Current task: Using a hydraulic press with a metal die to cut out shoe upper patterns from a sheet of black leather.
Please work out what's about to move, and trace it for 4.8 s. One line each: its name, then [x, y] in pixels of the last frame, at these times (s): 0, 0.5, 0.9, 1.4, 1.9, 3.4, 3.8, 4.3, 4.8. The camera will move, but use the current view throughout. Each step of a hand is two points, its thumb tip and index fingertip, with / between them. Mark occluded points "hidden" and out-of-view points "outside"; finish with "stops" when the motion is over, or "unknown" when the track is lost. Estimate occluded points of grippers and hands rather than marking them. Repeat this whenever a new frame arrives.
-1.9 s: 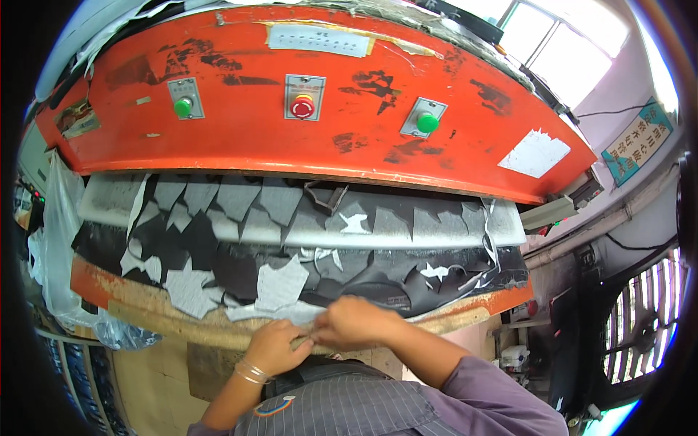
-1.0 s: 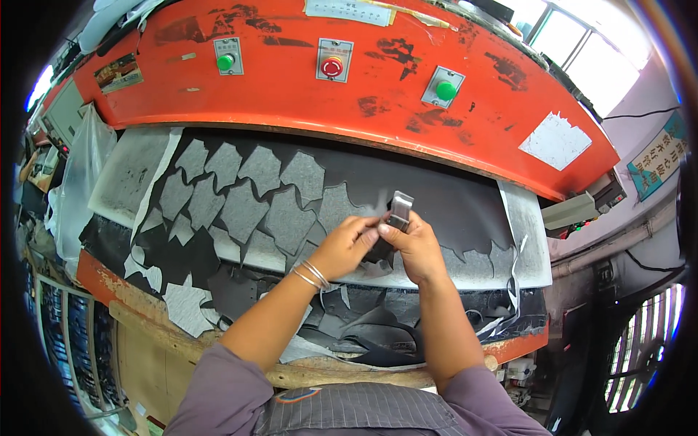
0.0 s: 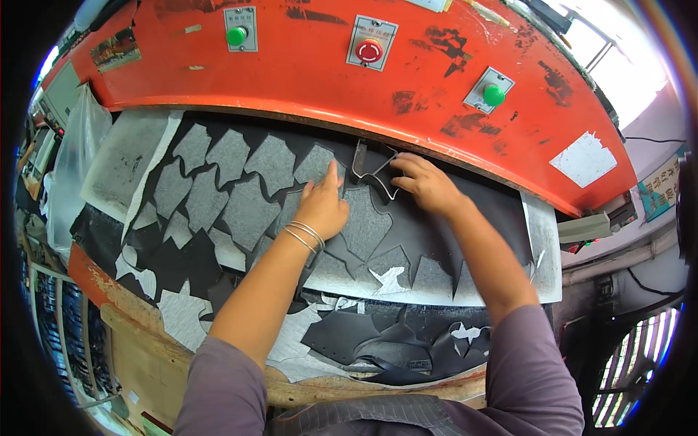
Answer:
metal cutting die: [376, 169] [377, 167] [378, 176] hidden hidden [488, 340] [438, 252] [424, 237] [420, 232]
sliding press table with wooden handle: [316, 294] [316, 294] [316, 294] [316, 294] [299, 304] [317, 301] stops
black leather cut piece: hidden hidden hidden hidden hidden [406, 346] [339, 279] stops
left hand: [336, 206]/[326, 163] [342, 201]/[331, 159] [342, 201]/[333, 160] [195, 56]/[186, 83] [357, 425]/[351, 420] [397, 330]/[387, 301] [385, 264]/[376, 241] [386, 266]/[384, 223] [385, 264]/[384, 225]
right hand: [408, 191]/[394, 180] [377, 201]/[409, 173] [377, 203]/[412, 173] [529, 136]/[534, 144] [366, 432]/[366, 414] [485, 347]/[485, 334] [453, 268]/[448, 268] [419, 278]/[449, 228] [407, 266]/[442, 229]

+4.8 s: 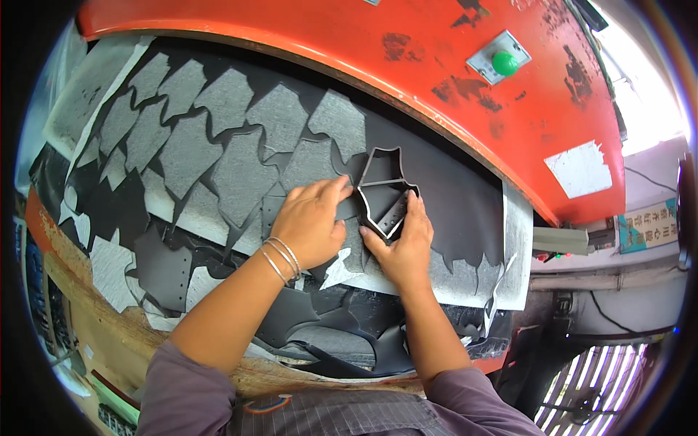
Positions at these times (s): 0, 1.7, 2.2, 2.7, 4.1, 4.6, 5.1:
metal cutting die: [386, 192] [379, 206] hidden hidden [451, 180] [408, 132] [401, 126]
sliding press table with wooden handle: [273, 262] [273, 262] [273, 262] [274, 245] [286, 257] stops
left hand: [338, 225]/[343, 177] [162, 79]/[172, 68] [160, 291]/[159, 292] [269, 392]/[262, 385] [263, 250]/[299, 220] [353, 155]/[355, 107] [356, 152]/[358, 104]
right hand: [365, 232]/[414, 194] [422, 208]/[483, 178] [326, 349]/[345, 331] [284, 398]/[294, 383] [459, 217]/[455, 212] [426, 161]/[434, 130] [395, 155]/[429, 137]

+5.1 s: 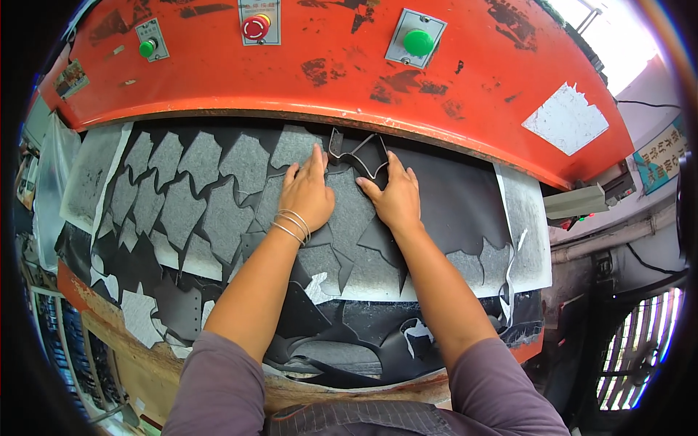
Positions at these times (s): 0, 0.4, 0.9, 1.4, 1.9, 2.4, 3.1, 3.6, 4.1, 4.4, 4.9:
metal cutting die: [358, 153] [359, 156] hidden hidden hidden [362, 149] [444, 299] [413, 235] [408, 228] [403, 224] [406, 233]
sliding press table with wooden handle: [300, 292] [300, 292] [300, 292] [266, 308] [302, 324] [336, 327] stops
black leather cut piece: [251, 251] [251, 251] [251, 251] [251, 251] [272, 267] [233, 324] [230, 314] stops
black leather cut piece: [300, 313] [300, 313] [300, 313] [300, 313] [283, 306] [249, 365] [226, 356] stops
left hand: [323, 188]/[313, 143] [326, 190]/[316, 149] [107, 73]/[114, 83] [262, 324]/[232, 285] [258, 299]/[250, 290] [254, 338]/[237, 318] [389, 305]/[386, 257] [378, 301]/[376, 280] [365, 255]/[365, 219] [362, 251]/[364, 216] [368, 261]/[368, 229]
right hand: [361, 181]/[394, 153] [361, 184]/[395, 154] [409, 73]/[436, 76] outside/[367, 412] outside/[384, 417] [325, 176]/[351, 152] [463, 313]/[456, 300] [438, 258]/[428, 255] [422, 248]/[433, 217] [420, 242]/[429, 212] [424, 253]/[431, 224]

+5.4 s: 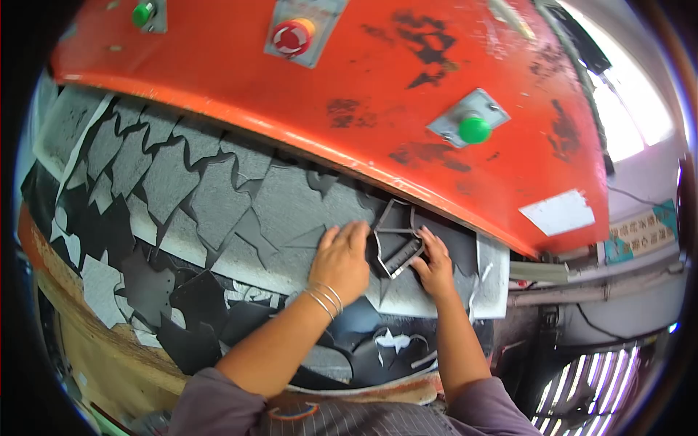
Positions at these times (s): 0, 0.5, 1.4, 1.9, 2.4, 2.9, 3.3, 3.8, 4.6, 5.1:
metal cutting die: [397, 238] [409, 202] [409, 202] [405, 199] [466, 236] [414, 180] [414, 175] [410, 177] [410, 179] [412, 200]
sliding press table with wooden handle: [267, 292] [267, 292] [295, 249] [290, 289] stops
black leather cut piece: hidden hidden hidden hidden [369, 306] [337, 315] stops
left hand: [360, 256]/[363, 224] [104, 13]/[114, 17] [308, 355]/[297, 349] [381, 216]/[370, 210] [382, 316]/[367, 285] [366, 203]/[366, 179] [369, 194]/[381, 162] [367, 185]/[371, 151] [369, 189]/[378, 158] [308, 150]/[315, 121]
right hand: [409, 261]/[422, 233] [450, 132]/[474, 127] [339, 364]/[345, 339] [379, 208]/[387, 207] [461, 262]/[466, 255] [433, 205]/[430, 202] [408, 214]/[435, 181] [408, 215]/[430, 179] [411, 215]/[431, 183] [417, 228]/[446, 199]

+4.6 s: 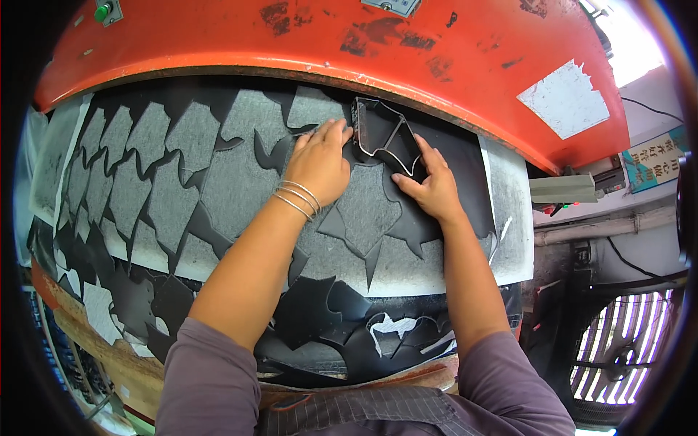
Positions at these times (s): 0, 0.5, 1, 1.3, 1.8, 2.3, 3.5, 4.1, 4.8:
metal cutting die: [386, 135] [389, 161] hidden hidden hidden [417, 132] [437, 212] [432, 202] [430, 202]
sliding press table with wooden handle: [278, 286] [278, 286] [278, 286] [197, 224] [211, 261] [216, 325] [309, 309] stops
left hand: [336, 157]/[340, 119] [242, 132]/[244, 98] [57, 155]/[50, 113] [364, 343]/[365, 328] [384, 358]/[369, 359] [380, 409]/[365, 417] [345, 283]/[324, 271] [376, 290]/[364, 283] [392, 238]/[396, 212]
right hand: [396, 178]/[417, 136] [400, 195]/[434, 153] [376, 128]/[410, 114] [410, 350]/[412, 325] [423, 357]/[416, 332] [409, 152]/[439, 122] [444, 243]/[444, 202] [454, 230]/[433, 217] [424, 245]/[439, 209]

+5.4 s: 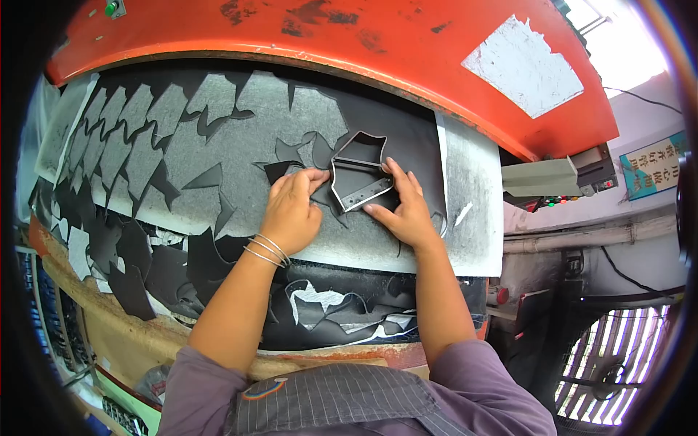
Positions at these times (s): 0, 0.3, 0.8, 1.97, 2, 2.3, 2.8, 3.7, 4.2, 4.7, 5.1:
metal cutting die: [361, 171] [358, 169] [359, 169] [359, 169] [359, 169] [359, 169] [372, 132] [436, 181] [422, 181] [419, 175] [414, 175]
sliding press table with wooden handle: [262, 253] [262, 253] [262, 253] [205, 172] [215, 171] [259, 164] [295, 259] stops
left hand: [311, 206]/[317, 177] [310, 205]/[315, 177] [308, 203]/[309, 168] [230, 289]/[233, 273] [243, 295]/[245, 276] [267, 288]/[260, 274] [315, 183]/[314, 170] [354, 256]/[344, 222] [375, 230]/[385, 211] [370, 202]/[378, 183] [362, 164]/[371, 142]
right hand: [369, 209]/[392, 160] [364, 207]/[386, 160] [374, 206]/[402, 158] [283, 316]/[292, 280] [288, 313]/[294, 280] [299, 301]/[305, 274] [330, 152]/[350, 139] [455, 204]/[448, 200] [408, 214]/[430, 191] [425, 220]/[434, 186] [428, 217]/[442, 171]

